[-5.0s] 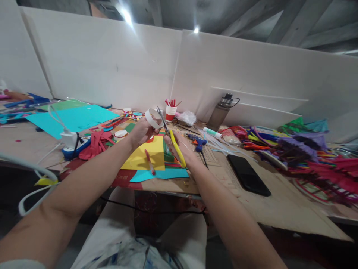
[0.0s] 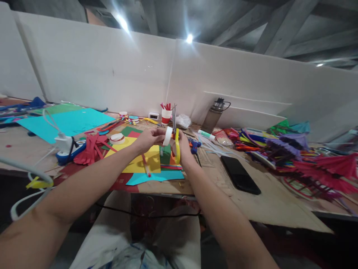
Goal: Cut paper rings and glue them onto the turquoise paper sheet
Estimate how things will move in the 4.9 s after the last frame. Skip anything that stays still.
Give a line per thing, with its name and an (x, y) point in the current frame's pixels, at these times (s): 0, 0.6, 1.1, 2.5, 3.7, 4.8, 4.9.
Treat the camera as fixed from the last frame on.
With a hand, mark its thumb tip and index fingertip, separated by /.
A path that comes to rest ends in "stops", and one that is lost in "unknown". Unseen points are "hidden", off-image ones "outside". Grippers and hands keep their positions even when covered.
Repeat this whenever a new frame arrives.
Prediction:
white paper ring: (168, 136) (149, 124) (151, 125) (151, 123) stops
scissors with yellow and orange handles: (176, 134) (168, 134) (165, 138) stops
left hand: (169, 137)/(169, 136) (157, 121)/(153, 124) (156, 122)/(152, 123) (157, 123)/(153, 124) stops
right hand: (165, 135)/(167, 131) (162, 136)/(163, 133) (159, 142)/(161, 142) stops

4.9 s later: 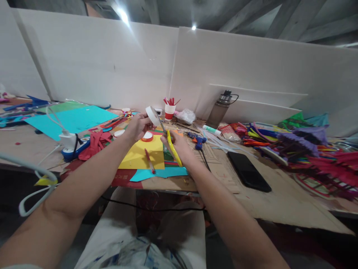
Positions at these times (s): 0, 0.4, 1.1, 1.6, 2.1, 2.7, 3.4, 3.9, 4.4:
left hand: (157, 119)/(154, 118) (155, 122)/(153, 117) (155, 119)/(151, 117) (156, 120)/(152, 119) (154, 114)/(150, 116) (158, 116)/(153, 120) (154, 112)/(151, 115) (158, 114)/(154, 118) (158, 113)/(152, 118)

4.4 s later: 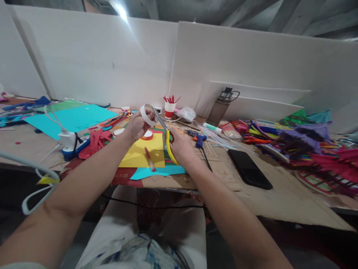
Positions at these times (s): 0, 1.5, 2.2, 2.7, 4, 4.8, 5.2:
scissors with yellow and orange handles: (167, 131) (168, 131) (167, 131) (167, 131) (168, 130) (169, 128) (178, 125)
thin white paper trimming: hidden hidden hidden hidden (180, 135) (181, 136) (189, 134)
left hand: (157, 111)/(152, 116) (159, 112)/(153, 115) (158, 109)/(152, 114) (154, 108)/(150, 111) (160, 112)/(155, 116) (157, 110)/(152, 116) (163, 120)/(160, 123)
right hand: (167, 137)/(166, 133) (166, 137)/(166, 130) (166, 137)/(167, 130) (166, 138)/(167, 134) (167, 137)/(166, 127) (166, 134)/(165, 131) (172, 124)/(172, 126)

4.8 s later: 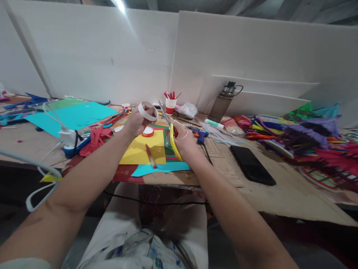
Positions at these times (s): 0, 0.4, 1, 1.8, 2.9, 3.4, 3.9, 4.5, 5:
white paper ring: (148, 111) (151, 116) (159, 133) (160, 124) (153, 119) (147, 116) stops
scissors with yellow and orange handles: (170, 125) (180, 120) (183, 120) (194, 118) (189, 120) (176, 125) (164, 126) stops
thin white paper trimming: (182, 132) (191, 130) hidden hidden hidden hidden hidden (189, 143) (172, 192)
left hand: (157, 106)/(152, 112) (163, 116)/(161, 120) (170, 138)/(164, 143) (167, 118)/(167, 122) (160, 116)/(160, 118) (156, 113)/(155, 116) stops
right hand: (167, 131)/(166, 128) (172, 120)/(173, 122) (168, 125)/(170, 118) (176, 120)/(183, 117) (179, 117)/(181, 121) (181, 128)/(181, 129) (171, 128)/(170, 125) (189, 149)/(191, 150) (192, 215)/(194, 208)

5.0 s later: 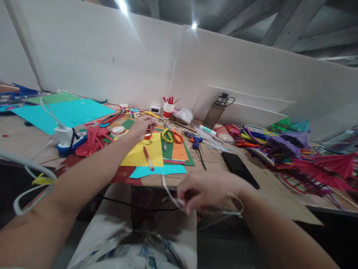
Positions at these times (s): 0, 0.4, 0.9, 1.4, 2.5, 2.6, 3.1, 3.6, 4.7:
white paper ring: (148, 121) (151, 119) (164, 125) (138, 111) (144, 132) (145, 130) (144, 134) (145, 133) hidden
left hand: (157, 118)/(155, 121) (158, 117)/(155, 119) (158, 114)/(159, 120) (144, 107)/(144, 109) (143, 128)/(142, 129) (142, 128)/(142, 129) (145, 129)/(141, 129) (148, 139)/(147, 133) (154, 127)/(154, 127)
right hand: (188, 215)/(190, 209) (164, 125)/(170, 109) (160, 132)/(164, 119) (163, 131)/(170, 116) (162, 138)/(163, 132) (162, 139)/(163, 132) (162, 140)/(162, 135) (164, 137)/(164, 132) (161, 155)/(162, 157)

